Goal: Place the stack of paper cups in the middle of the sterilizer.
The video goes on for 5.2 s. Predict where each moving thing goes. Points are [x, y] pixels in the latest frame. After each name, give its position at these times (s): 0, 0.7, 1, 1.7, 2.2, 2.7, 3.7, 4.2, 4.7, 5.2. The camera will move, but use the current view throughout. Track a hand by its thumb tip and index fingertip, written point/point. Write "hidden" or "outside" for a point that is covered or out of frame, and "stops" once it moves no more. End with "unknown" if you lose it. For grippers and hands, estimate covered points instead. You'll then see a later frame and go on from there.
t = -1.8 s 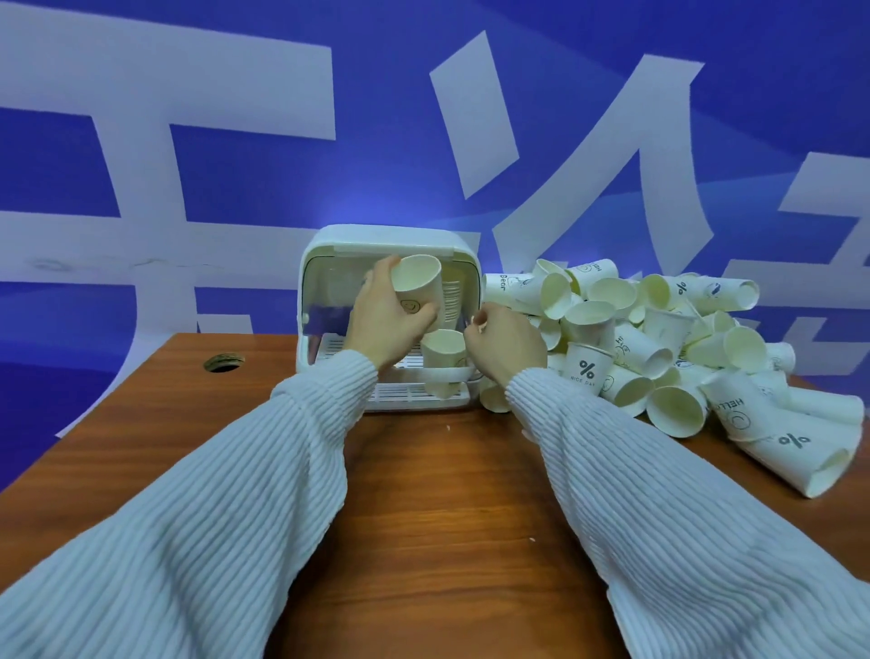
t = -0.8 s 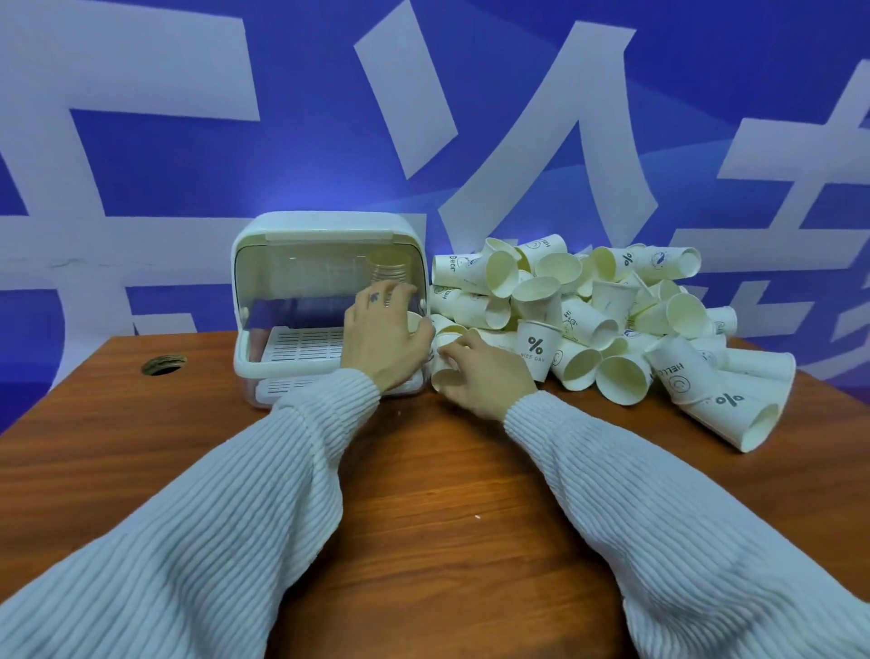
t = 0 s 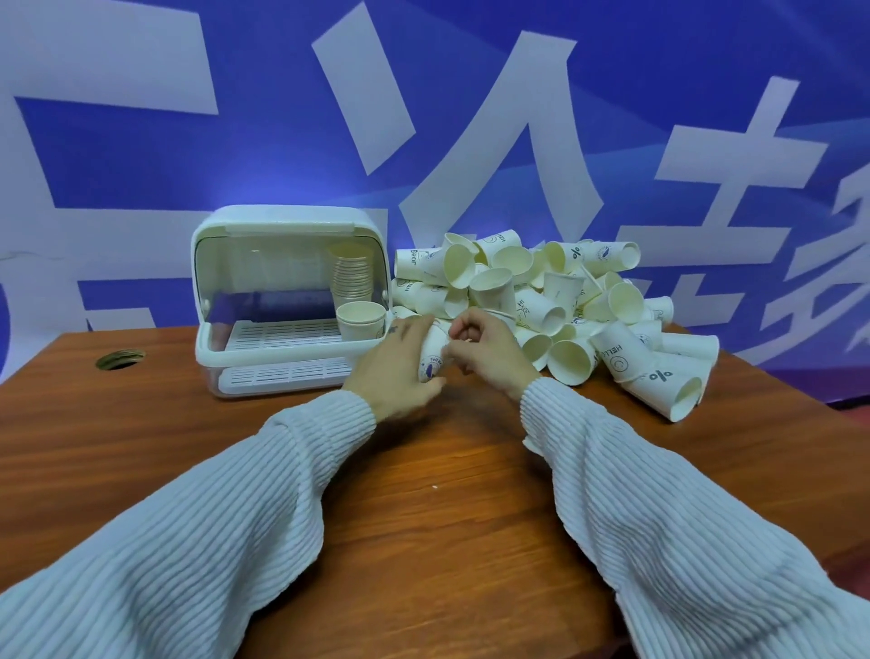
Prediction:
white paper cup with blue logo: [434, 349] [367, 305] [297, 291] [320, 264] [344, 282] [361, 314] [363, 317] [363, 317] [363, 317] hidden
white paper cup with dark logo: [493, 291] [459, 252] [358, 276] [357, 322] [354, 328] hidden hidden hidden hidden hidden
white paper cup with percent sign: [482, 332] [482, 332] [482, 332] [482, 332] [482, 332] [482, 332] [474, 326] [537, 358] [525, 348] [355, 295]
white paper cup with percent sign: [670, 387] [670, 387] [670, 387] [670, 387] [670, 387] [670, 387] [670, 387] [660, 382] [633, 387] [433, 281]
left hand: [445, 378]/[428, 318] [388, 312]/[335, 257] [323, 298]/[250, 253] [339, 281]/[302, 236] [355, 293]/[333, 251] [368, 310]/[351, 296] [485, 354]/[468, 291] [537, 384]/[527, 312] [530, 374]/[506, 316] [374, 318]/[335, 272]
right hand: [447, 351]/[453, 340] [469, 275]/[465, 274] [377, 286]/[374, 288] [370, 326]/[380, 329] [370, 330]/[371, 323] [382, 323]/[376, 283] [498, 329]/[497, 332] [688, 385]/[678, 359] [640, 366]/[639, 362] [470, 266]/[468, 275]

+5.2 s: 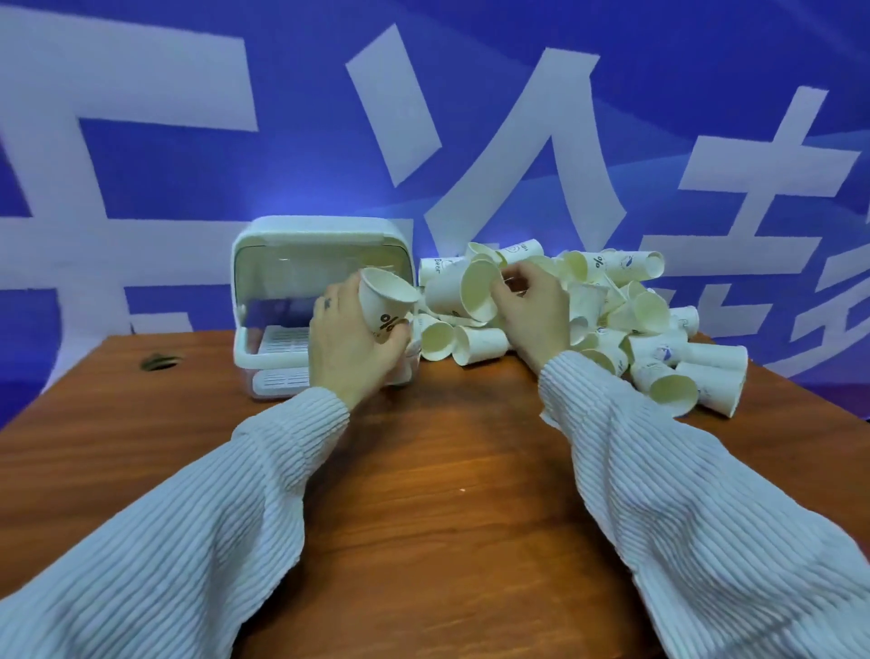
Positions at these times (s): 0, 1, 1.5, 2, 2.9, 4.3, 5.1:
white paper cup with percent sign: [386, 302] [351, 271] [379, 298] [390, 319] [383, 314] [383, 314] hidden
white paper cup with percent sign: [459, 288] [380, 320] hidden hidden hidden hidden hidden
white paper cup with HELLO smiley: [538, 347] [538, 347] [538, 347] [538, 347] [548, 356] [521, 373] [311, 286]
white paper cup with line drawing: [557, 319] [557, 319] [557, 319] [557, 319] [550, 322] [553, 299] [379, 302]
left hand: [403, 323]/[366, 280] [363, 284]/[328, 239] [386, 311]/[369, 271] [384, 306]/[379, 296] [538, 362]/[526, 339] [509, 397]/[508, 353] [341, 300]/[277, 240]
right hand: [496, 274]/[494, 282] [404, 314]/[393, 328] [405, 311]/[399, 319] [408, 327]/[390, 320] [556, 328]/[573, 316] [536, 308]/[571, 266] [367, 315]/[388, 284]

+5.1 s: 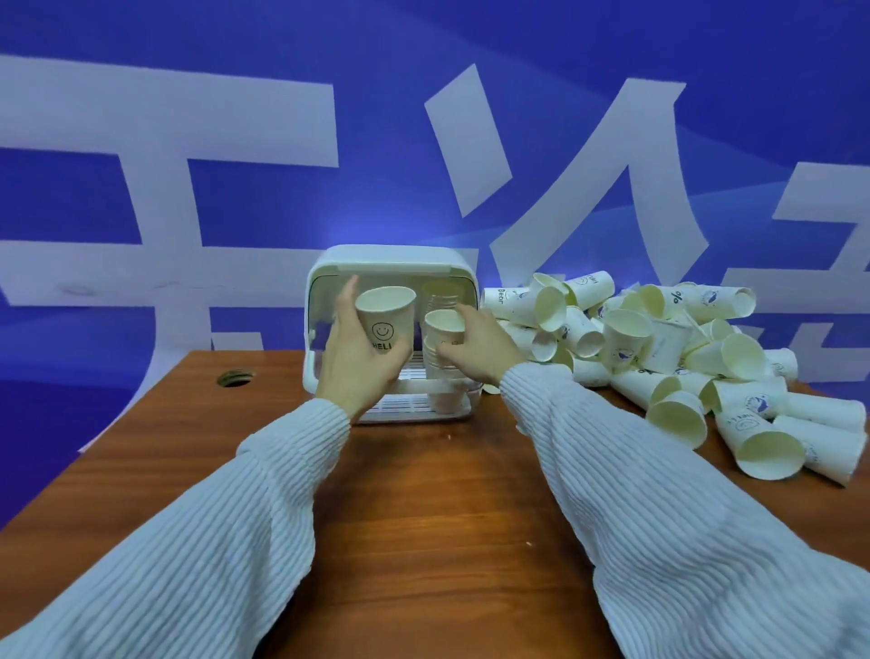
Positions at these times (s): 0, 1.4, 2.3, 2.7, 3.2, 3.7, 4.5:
white paper cup with HELLO smiley: [759, 443] [759, 443] [749, 444] [734, 448] [691, 419] [556, 313] [441, 339]
white paper cup with HELLO smiley: [386, 321] [455, 339] [448, 339] [448, 339] [448, 339] hidden hidden
white paper cup: [677, 419] [677, 419] [693, 423] [702, 442] [654, 447] [472, 307] [409, 286]
left hand: [412, 334]/[354, 273] [451, 332]/[444, 324] [654, 438]/[678, 384] [656, 441]/[691, 399] [626, 461]/[648, 414] [495, 333]/[461, 299] [428, 296]/[393, 251]
right hand: [434, 347]/[454, 315] [438, 376]/[473, 316] [785, 453]/[757, 425] [774, 433]/[752, 420] [732, 418]/[715, 418] [600, 315]/[601, 346] [465, 336]/[464, 348]

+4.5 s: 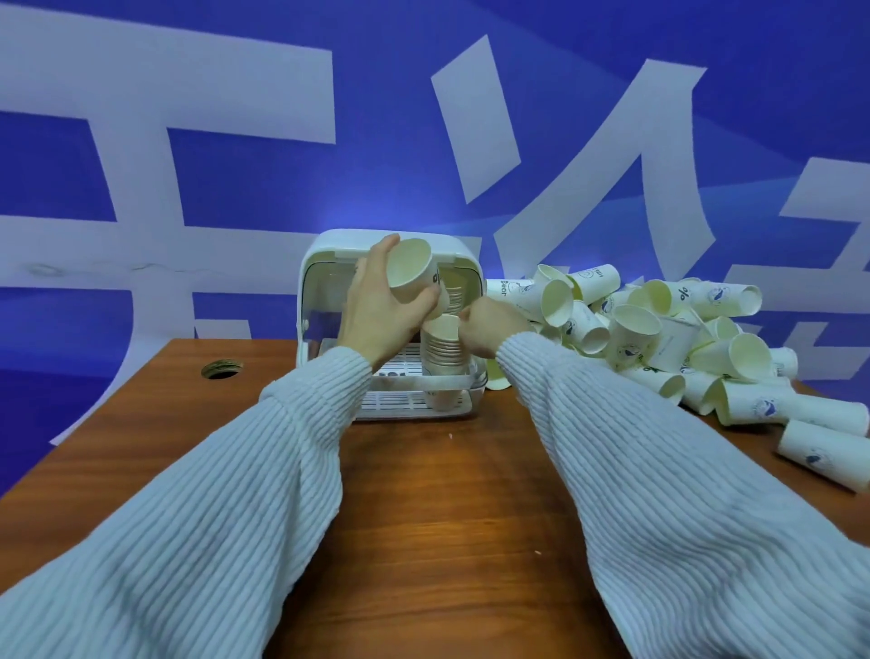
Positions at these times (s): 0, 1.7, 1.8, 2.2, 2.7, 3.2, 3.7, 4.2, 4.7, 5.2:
stack of white paper cups with HELLO print: [443, 363] [443, 363] [443, 363] [443, 363] [443, 363] [443, 363] [443, 363] [443, 363] [443, 363] [431, 338]
white paper cup: [415, 276] [452, 326] [452, 326] [452, 326] [452, 326] [452, 326] hidden hidden hidden hidden
white paper cup with blue logo: [825, 455] [826, 449] [821, 447] [802, 450] [729, 394] [513, 286] [439, 323] [444, 327] hidden hidden
white paper cup with blue logo: [631, 337] [631, 337] [631, 337] [628, 342] [652, 387] [415, 284] [391, 282] [421, 275] [436, 301] [430, 311]
right hand: [469, 330]/[468, 343] [846, 440]/[849, 442] [857, 448]/[854, 447] [857, 450]/[840, 453] [784, 395]/[767, 400] [543, 291]/[536, 307] [457, 324]/[443, 328] [460, 340]/[450, 317] [457, 334]/[455, 285] [469, 348]/[482, 279]

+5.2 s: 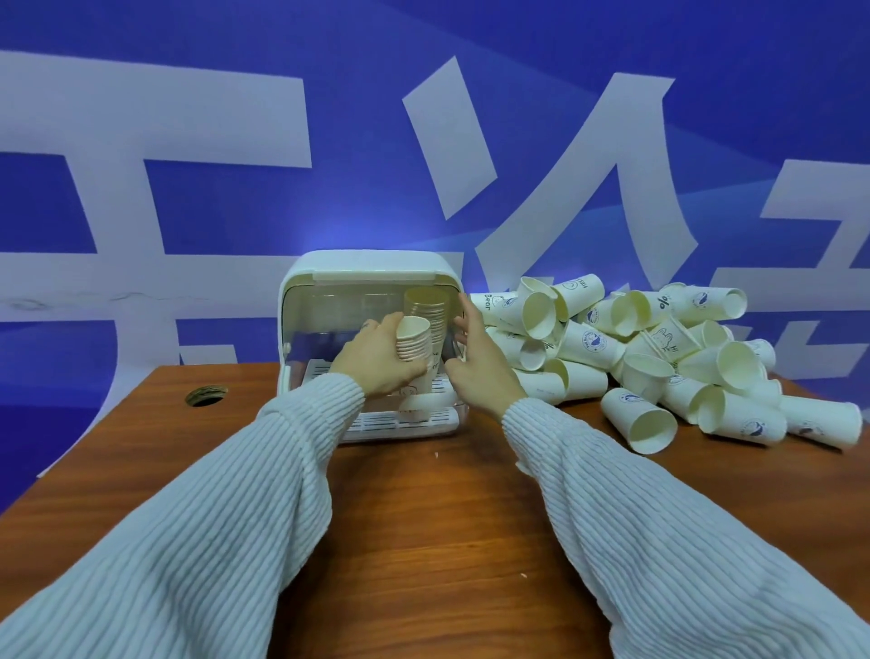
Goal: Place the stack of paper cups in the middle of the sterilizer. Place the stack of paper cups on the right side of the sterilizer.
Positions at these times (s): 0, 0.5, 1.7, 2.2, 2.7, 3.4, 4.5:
stack of white paper cups with HELLO print: [413, 356] [382, 340] [386, 331] stops
white paper cup with blue logo: [639, 420] [639, 420] [633, 426] [536, 371] [485, 338] [428, 334] [422, 366]
white paper cup with small print: [541, 387] [541, 387] [545, 393] [458, 361] [405, 349] [428, 381] [421, 379]
white paper cup: [579, 380] [579, 380] [579, 380] [579, 380] hidden hidden [531, 391]
left hand: [427, 364]/[399, 317] [400, 333]/[365, 317] [529, 393]/[521, 378] [435, 357]/[441, 335] [402, 337]/[404, 332] [400, 370]/[396, 338] [481, 403]/[486, 363]
right hand: [450, 366]/[461, 295] [456, 364]/[466, 297] [654, 402]/[638, 401] [569, 354]/[560, 371] [522, 336]/[526, 358] [460, 328]/[454, 343] [547, 392]/[542, 387]

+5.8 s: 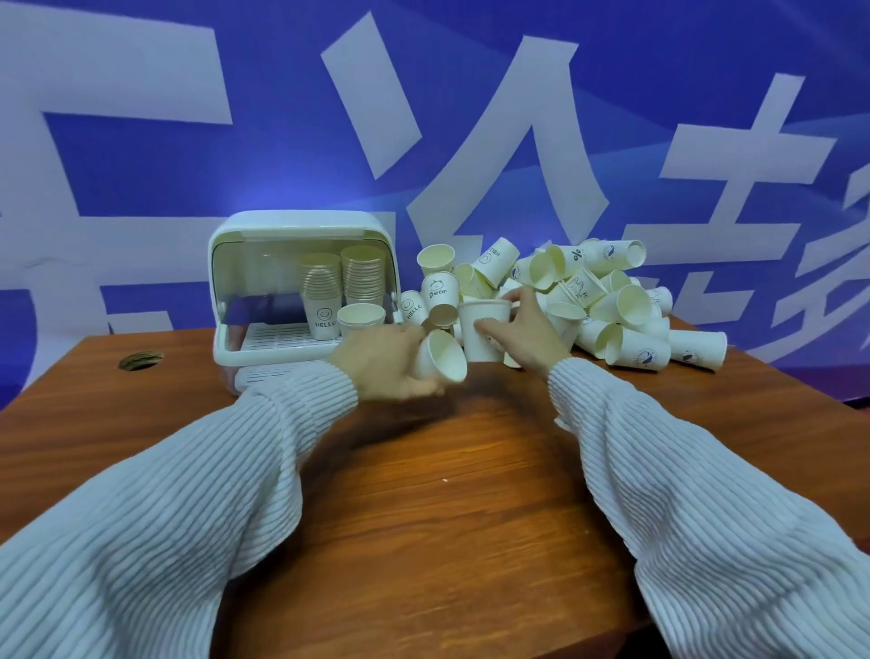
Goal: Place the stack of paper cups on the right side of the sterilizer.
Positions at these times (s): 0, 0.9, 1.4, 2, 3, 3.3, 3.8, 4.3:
white paper cup: [439, 357] [289, 284] [324, 273] [361, 313] [356, 314] [356, 314] hidden hidden
white paper cup: [484, 329] [349, 314] [350, 318] hidden hidden hidden hidden hidden
white paper cup with dark print: [508, 335] [508, 335] [508, 335] [508, 335] [484, 352] [473, 352] [339, 271] [274, 267]
white paper cup with blue logo: [564, 323] [564, 323] [564, 323] [564, 323] [563, 330] [563, 332] [427, 264] [348, 314]
left hand: [446, 387]/[417, 351] [312, 289]/[276, 278] [339, 283]/[305, 248] [356, 305]/[347, 301] [487, 382]/[468, 313] [482, 380]/[460, 313] [374, 292]/[314, 245] [305, 287]/[248, 237]
right hand: [478, 323]/[502, 300] [338, 313]/[354, 297] [333, 329]/[347, 295] [361, 319]/[388, 264] [542, 312]/[537, 312] [570, 324]/[569, 327] [449, 281]/[443, 282] [361, 313]/[348, 316]

